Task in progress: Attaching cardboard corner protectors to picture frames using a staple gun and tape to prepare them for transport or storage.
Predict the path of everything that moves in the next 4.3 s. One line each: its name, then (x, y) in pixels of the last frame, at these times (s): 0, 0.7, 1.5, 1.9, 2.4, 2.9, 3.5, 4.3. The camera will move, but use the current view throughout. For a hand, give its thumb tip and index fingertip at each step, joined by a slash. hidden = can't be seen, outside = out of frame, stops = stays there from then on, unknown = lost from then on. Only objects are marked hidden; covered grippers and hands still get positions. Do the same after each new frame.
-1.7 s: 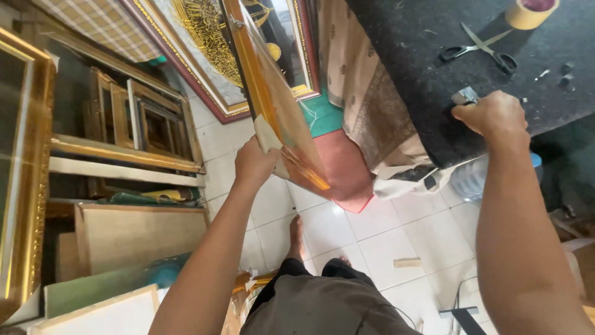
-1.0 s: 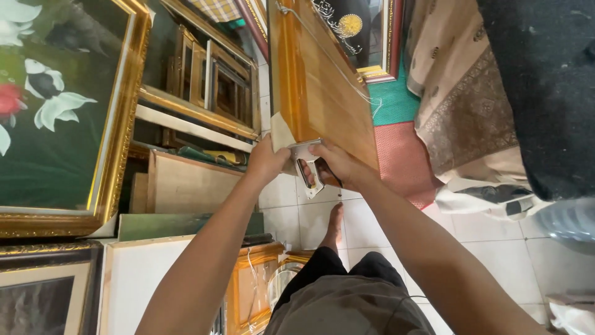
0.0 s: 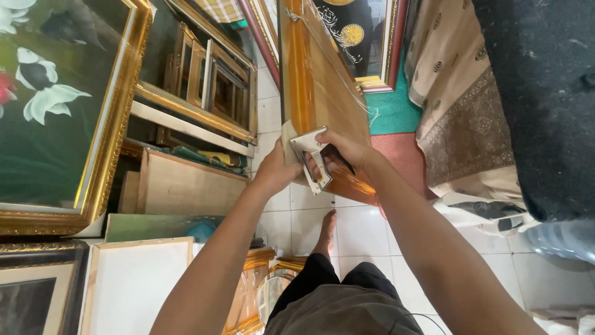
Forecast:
dark and gold picture frame with wooden back: (325, 98) (337, 95) (434, 76) (441, 55) (428, 39) (436, 49) outside outside
silver staple gun: (314, 160) (352, 159) outside outside stops
cardboard corner protector: (289, 140) (315, 137) (512, 155) (551, 160) stops
left hand: (302, 169)/(284, 137) (329, 164)/(309, 131) (519, 175)/(526, 134) (502, 136)/(555, 120) (474, 44)/(506, 37) outside outside outside
right hand: (314, 138)/(309, 154) (358, 134)/(344, 157) (572, 170)/outside (577, 37)/(556, 73) outside/(516, 27) (490, 62)/(512, 70) outside outside

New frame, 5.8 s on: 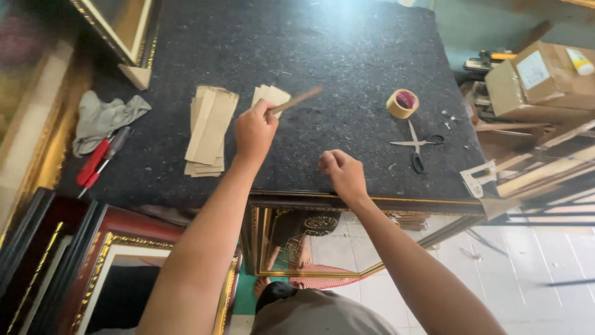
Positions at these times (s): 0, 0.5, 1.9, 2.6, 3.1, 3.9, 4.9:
dark and gold picture frame with wooden back: (344, 237) (344, 237) (333, 258) (333, 257) (336, 256) (349, 254) (382, 246)
silver staple gun: (479, 179) (479, 179) (479, 179) (479, 179) (479, 179) (482, 177) (404, 139)
cardboard corner protector: (294, 100) (244, 187) (244, 191) (254, 189) (255, 187) (248, 196) (234, 214)
left hand: (269, 114)/(273, 110) (247, 224)/(224, 208) (238, 214)/(225, 206) (239, 210)/(240, 191) (239, 206)/(246, 187) (243, 209)/(245, 198) (247, 222)/(245, 214)
right hand: (327, 153)/(320, 159) (263, 181)/(270, 184) (250, 212)/(235, 194) (246, 203)/(257, 186) (243, 199)/(256, 191) (454, 185)/(448, 185) (457, 154)/(439, 152)

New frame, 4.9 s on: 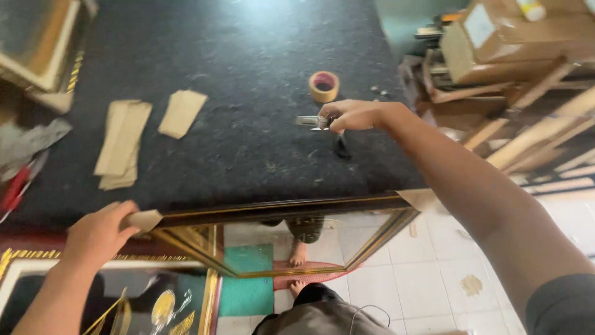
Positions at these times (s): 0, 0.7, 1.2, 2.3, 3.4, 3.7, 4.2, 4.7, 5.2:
dark and gold picture frame with wooden back: (288, 237) (270, 320) outside outside outside outside (284, 296) (273, 259) (247, 295)
silver staple gun: (318, 122) (129, 329) outside outside outside outside (223, 171) (265, 146) (265, 146)
cardboard corner protector: (143, 221) outside outside outside outside outside (135, 279) (143, 236) (133, 283)
left hand: (134, 228)/(132, 220) outside/(112, 334) outside outside outside outside (116, 290)/(108, 277) (127, 245)/(119, 234) (114, 291)/(102, 282)
right hand: (338, 130)/(326, 131) (126, 287)/(152, 308) outside outside outside outside (219, 196)/(227, 175) (180, 193)/(181, 193) (126, 275)/(137, 272)

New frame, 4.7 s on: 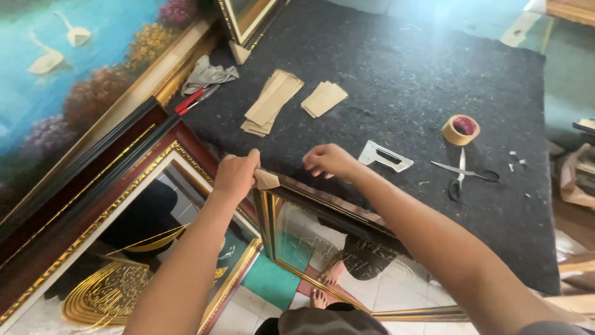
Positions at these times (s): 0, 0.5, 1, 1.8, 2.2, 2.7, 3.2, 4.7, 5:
dark and gold picture frame with wooden back: (358, 256) (325, 273) (301, 308) outside outside outside outside outside outside
cardboard corner protector: (266, 180) (242, 211) (216, 252) (173, 314) (165, 327) (165, 331) (168, 325) (172, 317) (175, 314)
left hand: (251, 180)/(253, 168) (227, 209)/(227, 197) (203, 251)/(199, 241) (165, 297)/(154, 309) (157, 311)/(144, 326) (154, 315)/(141, 330) (157, 314)/(143, 326) (155, 305)/(147, 315) (157, 304)/(148, 314)
right hand: (308, 160)/(305, 161) (241, 202)/(246, 204) (212, 242)/(214, 245) (185, 312)/(184, 308) (178, 317)/(174, 318) (179, 325)/(177, 323) (182, 314)/(182, 313) (178, 305)/(184, 306) (188, 299)/(193, 305)

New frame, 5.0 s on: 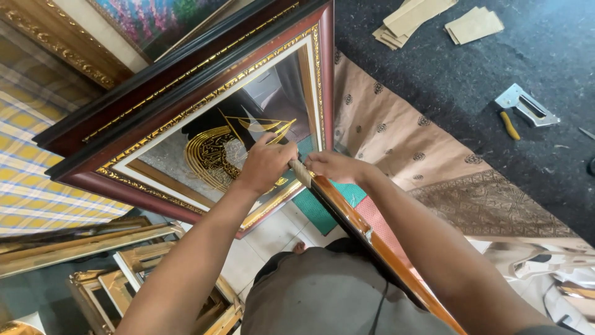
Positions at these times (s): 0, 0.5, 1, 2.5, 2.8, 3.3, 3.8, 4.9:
dark and gold picture frame with wooden back: (372, 240) (376, 244) (378, 244) (379, 244) (379, 243) (381, 243) (384, 247) (411, 207)
left hand: (294, 156)/(289, 160) (297, 156)/(292, 159) (296, 154)/(291, 159) (294, 154)/(293, 157) (294, 151)/(293, 155) (297, 147)/(294, 153) (294, 171)/(308, 156) outside
right hand: (310, 167)/(309, 175) (315, 150)/(313, 148) (303, 158)/(302, 157) (303, 162)/(303, 160) (308, 166)/(304, 159) (306, 162)/(305, 159) (351, 129)/(349, 129) outside

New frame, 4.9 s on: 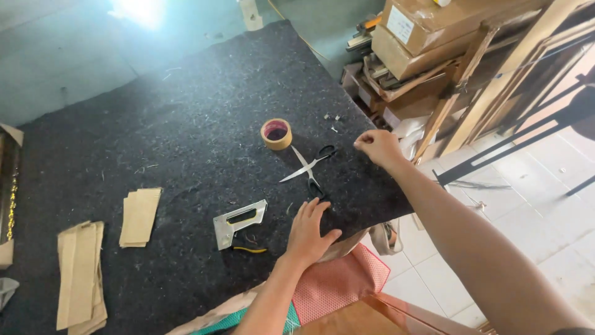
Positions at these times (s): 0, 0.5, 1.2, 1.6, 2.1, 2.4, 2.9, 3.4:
silver staple gun: (239, 224) (239, 224) (236, 228) (230, 178) stops
left hand: (340, 229)/(329, 204) (337, 229)/(323, 202) (226, 292)/(201, 276) (218, 312)/(193, 286) (224, 309)/(196, 283) (231, 300)/(201, 282) (322, 238)/(309, 217) (329, 238)/(309, 213)
right hand: (355, 143)/(356, 142) (355, 137)/(359, 147) (236, 263)/(214, 234) (223, 202)/(205, 183) (238, 220)/(233, 211) (240, 214)/(242, 211) (342, 149)/(342, 148) (346, 146)/(327, 150)

